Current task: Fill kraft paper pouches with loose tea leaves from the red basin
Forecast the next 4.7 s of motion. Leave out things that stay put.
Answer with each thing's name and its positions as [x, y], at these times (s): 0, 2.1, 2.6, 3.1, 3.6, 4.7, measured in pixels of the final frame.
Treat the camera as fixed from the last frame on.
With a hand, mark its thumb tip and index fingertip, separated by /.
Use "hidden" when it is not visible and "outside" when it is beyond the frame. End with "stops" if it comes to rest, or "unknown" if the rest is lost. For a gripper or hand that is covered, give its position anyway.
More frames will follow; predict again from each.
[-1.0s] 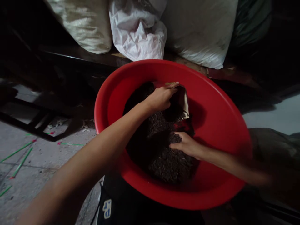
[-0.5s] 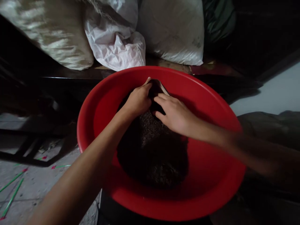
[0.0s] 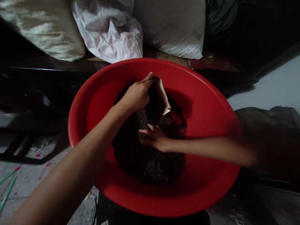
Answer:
red kraft paper pouch: [157, 100] [158, 75] [156, 66] [155, 85] [157, 91] [151, 91]
loose dark tea leaves: [149, 150] [149, 150] [149, 150] [149, 150] [149, 150] [173, 84]
left hand: [143, 94]/[156, 87] [141, 52]/[141, 29] [143, 39]/[143, 32] [143, 69]/[143, 59] [142, 71]/[143, 65] [148, 81]/[152, 72]
right hand: [142, 140]/[141, 130] [178, 73]/[173, 67] [175, 69]/[168, 73] [169, 97]/[165, 89] [137, 136]/[137, 126] [158, 90]/[157, 86]

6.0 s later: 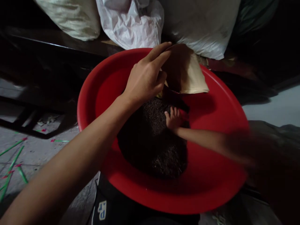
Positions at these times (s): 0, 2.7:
red kraft paper pouch: [182, 74] [177, 78]
left hand: [165, 75]/[176, 53] [157, 73]/[180, 51]

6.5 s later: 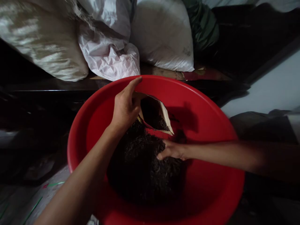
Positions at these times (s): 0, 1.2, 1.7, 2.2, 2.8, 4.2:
red kraft paper pouch: [154, 115] [161, 101] [160, 101] [159, 102] [156, 105] [156, 107]
loose dark tea leaves: [145, 164] [145, 164] [145, 164] [145, 164] [147, 156] [149, 160]
left hand: [135, 99]/[146, 79] [150, 103]/[155, 103] [148, 97]/[149, 100] [144, 97]/[146, 99] [142, 97]/[144, 100] [142, 102]/[144, 107]
right hand: [158, 160]/[156, 153] [151, 85]/[149, 91] [163, 153]/[158, 151] [114, 140]/[114, 131] [143, 165]/[136, 156] [148, 142]/[146, 135]

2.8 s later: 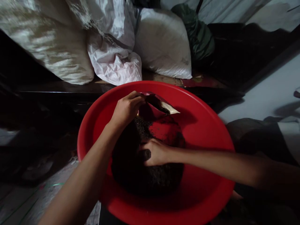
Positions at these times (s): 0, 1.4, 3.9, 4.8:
loose dark tea leaves: [146, 154] [147, 160] [170, 101] [144, 161]
left hand: [144, 100]/[146, 103] [144, 104]/[145, 109] [146, 105]/[149, 108] [144, 103]/[146, 105]
right hand: [143, 163]/[136, 155] [147, 142]/[146, 137] [169, 85]/[159, 90] [124, 146]/[123, 137]

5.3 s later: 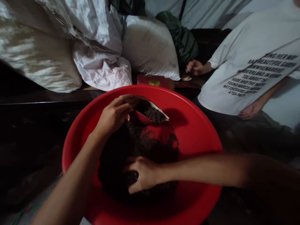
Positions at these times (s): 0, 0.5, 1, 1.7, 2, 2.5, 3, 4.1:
red kraft paper pouch: [146, 113] [137, 115] [146, 113] [135, 121] [136, 125] [148, 128] [147, 134] [143, 141]
loose dark tea leaves: [132, 176] [139, 103] [145, 172] stops
left hand: [130, 110]/[133, 112] [130, 110]/[136, 111] [130, 106]/[132, 108] [123, 101]/[124, 103] [121, 100]/[125, 102] [134, 107]/[133, 114] [133, 110]/[137, 117] [133, 104]/[123, 119]
right hand: [127, 196]/[120, 178] [138, 110]/[133, 105] [175, 108]/[169, 107] [149, 112]/[149, 103] [147, 109]/[152, 112] [173, 101]/[167, 105] [150, 109]/[146, 110] [163, 122]/[168, 128]

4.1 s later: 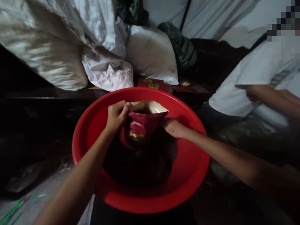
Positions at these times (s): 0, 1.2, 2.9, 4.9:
red kraft paper pouch: [140, 125] [142, 118] [143, 125] [146, 125]
left hand: [133, 94]/[123, 107] [136, 104]/[128, 105] [125, 112]/[123, 109] [127, 118]/[133, 117]
right hand: [158, 113]/[163, 118] [154, 109]/[160, 110] unknown

